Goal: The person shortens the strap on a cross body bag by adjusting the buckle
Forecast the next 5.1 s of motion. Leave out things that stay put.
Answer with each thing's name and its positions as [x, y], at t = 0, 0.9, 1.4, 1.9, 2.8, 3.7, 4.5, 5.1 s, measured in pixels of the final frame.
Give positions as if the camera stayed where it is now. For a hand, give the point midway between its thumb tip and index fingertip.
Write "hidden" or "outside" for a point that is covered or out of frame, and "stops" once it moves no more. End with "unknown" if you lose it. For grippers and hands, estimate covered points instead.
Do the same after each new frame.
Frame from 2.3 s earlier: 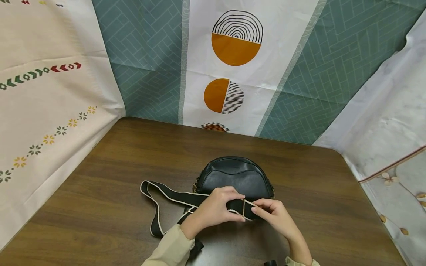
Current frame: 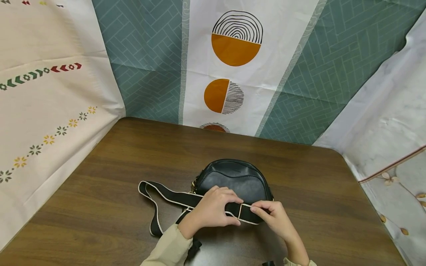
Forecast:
left hand: [240, 214] [241, 217] [239, 215] [241, 217] [245, 218] [248, 220] [247, 215] [227, 193]

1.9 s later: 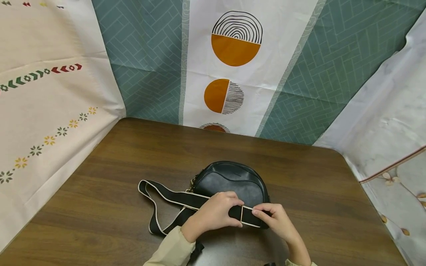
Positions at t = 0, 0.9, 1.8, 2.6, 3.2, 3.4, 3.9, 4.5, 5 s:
left hand: [241, 217] [245, 218] [248, 220] [247, 215] [227, 193] [224, 193] [218, 201] [213, 204] [201, 203]
right hand: [251, 214] [256, 212] [252, 208] [245, 211] [245, 215] [245, 216] [249, 215] [253, 218] [259, 218]

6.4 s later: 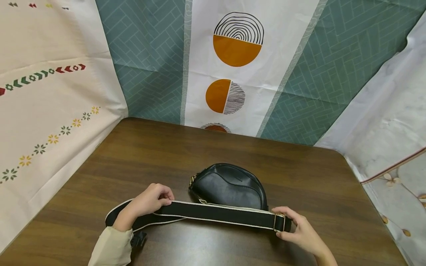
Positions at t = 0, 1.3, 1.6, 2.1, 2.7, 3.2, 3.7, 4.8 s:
left hand: [170, 203] [205, 203] [207, 206] [206, 210] [204, 209] [202, 209] [197, 207] [175, 204]
right hand: [273, 224] [271, 237] [269, 237] [265, 239] [272, 233] [277, 223] [290, 218] [304, 221]

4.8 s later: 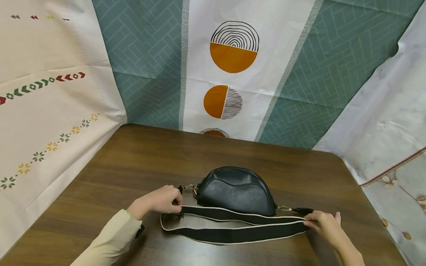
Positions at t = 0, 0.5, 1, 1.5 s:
right hand: [303, 225] [303, 219] [305, 224] [310, 236]

